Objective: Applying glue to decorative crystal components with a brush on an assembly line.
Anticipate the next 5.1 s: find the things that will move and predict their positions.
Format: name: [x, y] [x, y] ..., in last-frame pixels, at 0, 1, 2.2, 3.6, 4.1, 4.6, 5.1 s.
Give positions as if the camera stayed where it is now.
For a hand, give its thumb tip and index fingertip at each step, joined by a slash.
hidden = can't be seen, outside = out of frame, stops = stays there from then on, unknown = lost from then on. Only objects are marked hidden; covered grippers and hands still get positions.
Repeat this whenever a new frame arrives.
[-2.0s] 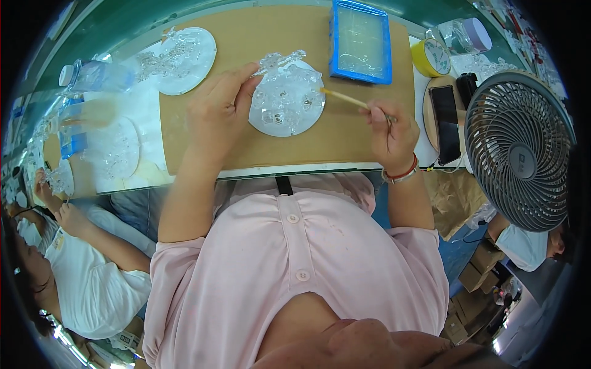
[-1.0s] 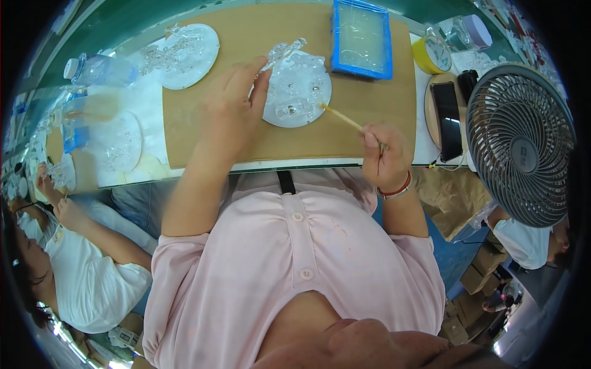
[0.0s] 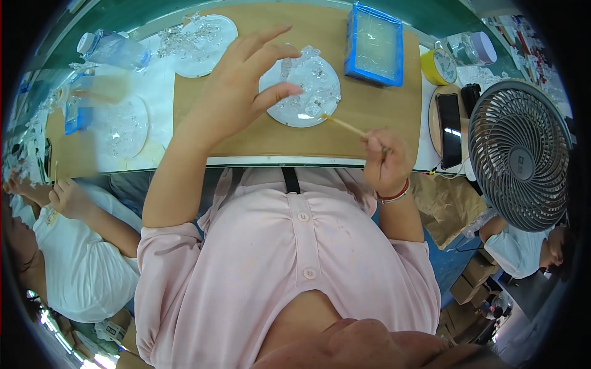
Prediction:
wooden glue brush: [355, 130] [347, 131] [336, 133] [404, 97] [343, 112] [355, 98] [359, 89]
crystal ornament on white round base: [301, 88] [305, 86] [294, 90] [294, 75] [290, 82] [290, 85] [293, 87]
left hand: [287, 87]/[294, 51] [314, 125]/[302, 69] [275, 101]/[279, 91] [274, 84]/[273, 62] [276, 93]/[277, 82] [282, 99]/[282, 89] [292, 103]/[289, 94]
right hand: [367, 140]/[367, 139] [366, 148]/[365, 144] [353, 147]/[353, 145] [431, 109]/[426, 107] [364, 110]/[364, 108] [373, 102]/[372, 103] [378, 94]/[375, 94]

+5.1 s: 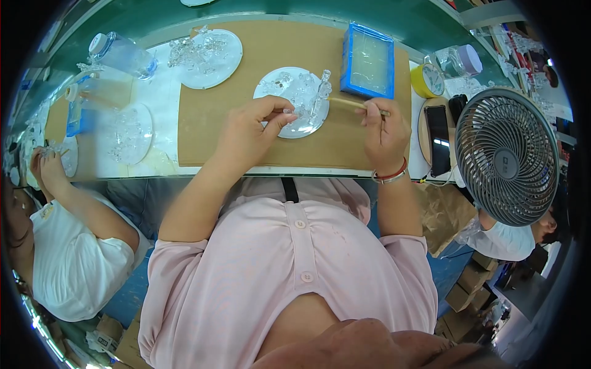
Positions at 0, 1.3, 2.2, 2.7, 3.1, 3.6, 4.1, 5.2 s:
wooden glue brush: [353, 103] [323, 152] [359, 154] [395, 143] [379, 123] stops
crystal ornament on white round base: [292, 101] [294, 105] [295, 107] outside outside stops
left hand: [291, 117]/[288, 108] [299, 124]/[294, 116] [295, 119]/[294, 110] outside outside [532, 94]/[541, 93] [525, 70]/[527, 57] [309, 137]/[318, 126]
right hand: [369, 107]/[367, 108] [344, 161]/[345, 158] [385, 168]/[382, 165] [386, 181]/[393, 176] [375, 163]/[378, 151] [370, 158]/[375, 148] [368, 159]/[376, 147] [371, 163]/[374, 152]

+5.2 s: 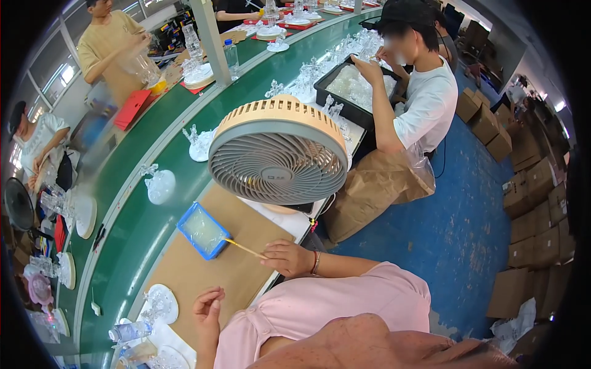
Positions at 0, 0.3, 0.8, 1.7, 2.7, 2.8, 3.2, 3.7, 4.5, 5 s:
wooden glue brush: [246, 248] [231, 258] [245, 246] [231, 257] [228, 258] [228, 259] [228, 257] [236, 239] [249, 235] [249, 240]
crystal ornament on white round base: hidden hidden hidden hidden hidden hidden hidden hidden [108, 82] [131, 98]
left hand: [220, 302]/[218, 293] [221, 321]/[227, 314] [228, 329]/[229, 317] [219, 310]/[228, 316] [221, 308]/[224, 313] [221, 308]/[225, 312] [182, 266]/[188, 263] [210, 222]/[206, 182] [131, 117]/[138, 121] [133, 107]/[132, 103]
right hand: [274, 263]/[263, 260] [259, 273]/[247, 271] [268, 267]/[257, 264] [257, 272]/[245, 268] [256, 273]/[246, 271] [256, 275]/[246, 272] [255, 273]/[245, 270] [262, 261]/[252, 256] [270, 256]/[262, 251] [269, 264]/[261, 256]

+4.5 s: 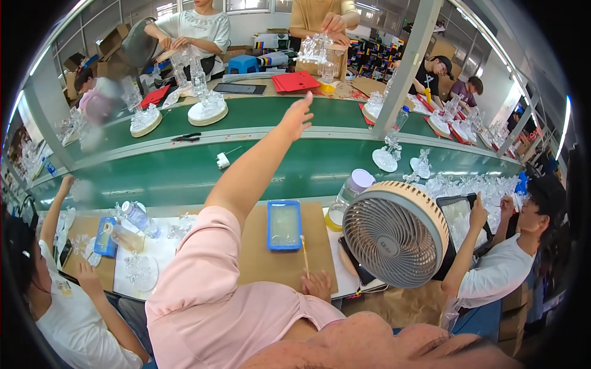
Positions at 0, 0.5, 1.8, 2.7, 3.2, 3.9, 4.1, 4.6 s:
wooden glue brush: [306, 257] [301, 260] [302, 272] [314, 271] [320, 282] [313, 259] [308, 251] [294, 238]
crystal ornament on white round base: [315, 51] [318, 79] [225, 268] [228, 252] [227, 272] [235, 273] [234, 273] [236, 266]
left hand: [312, 95]/[308, 100] [312, 86]/[312, 82] [211, 252]/[208, 240] [224, 280]/[231, 269] [221, 290]/[230, 283] [216, 269]/[212, 255] [215, 270]/[212, 260] [221, 259]/[217, 251]
right hand: [303, 284]/[304, 277] [295, 289]/[298, 278] [310, 292]/[311, 283] [327, 280]/[333, 274] [332, 290]/[335, 285] [330, 272]/[335, 262] [327, 260]/[331, 253] [304, 232]/[307, 233]

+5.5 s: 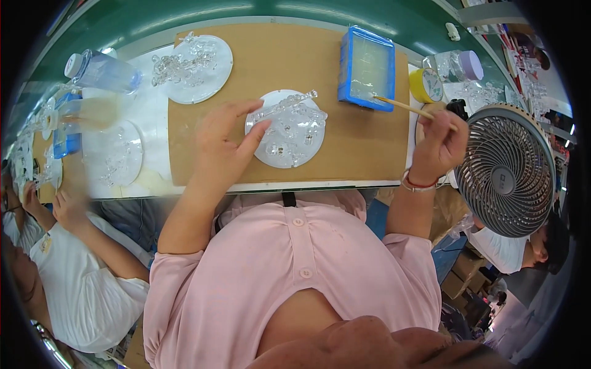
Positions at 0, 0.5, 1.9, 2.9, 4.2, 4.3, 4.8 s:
wooden glue brush: [414, 110] [340, 171] [313, 149] [307, 142] hidden hidden [296, 144]
left hand: [265, 122]/[261, 105] [266, 119]/[271, 106] [266, 119]/[271, 107] [259, 111]/[261, 100] [256, 113]/[255, 100] [261, 116]/[261, 104] [278, 114]/[281, 109]
right hand: [440, 115]/[439, 112] [349, 182]/[358, 175] [330, 160]/[328, 161] [312, 142]/[319, 138] [301, 145]/[307, 144] [307, 149]/[311, 150] [316, 151]/[320, 153]

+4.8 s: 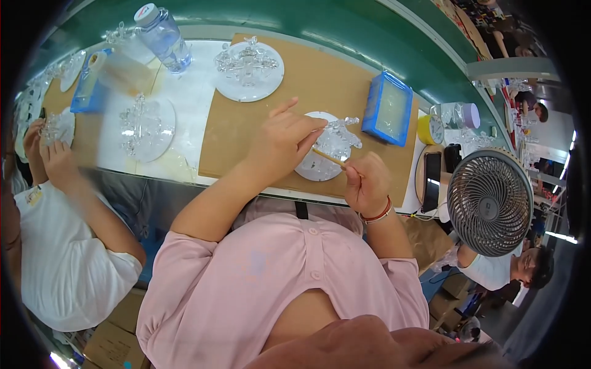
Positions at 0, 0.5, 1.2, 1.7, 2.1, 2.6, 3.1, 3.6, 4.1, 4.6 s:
wooden glue brush: [330, 158] [327, 163] [351, 149] [363, 156] [368, 146] [373, 168] [389, 168] [407, 140] [402, 157] [376, 147]
left hand: [318, 130]/[323, 125] [320, 131]/[326, 124] [318, 131]/[323, 126] [314, 129]/[321, 124] [312, 129]/[320, 125] [310, 127]/[317, 122] [306, 124]/[309, 118] [304, 123]/[307, 115] [300, 119]/[302, 112] [298, 119]/[300, 113]
right hand: [345, 167]/[349, 168] [335, 174]/[339, 172] [364, 154]/[367, 157] [374, 157]/[375, 160] [381, 141]/[381, 142] [388, 172]/[387, 169] [410, 185]/[406, 178] [422, 145]/[420, 142] [427, 176]/[424, 165] [391, 147]/[387, 144]

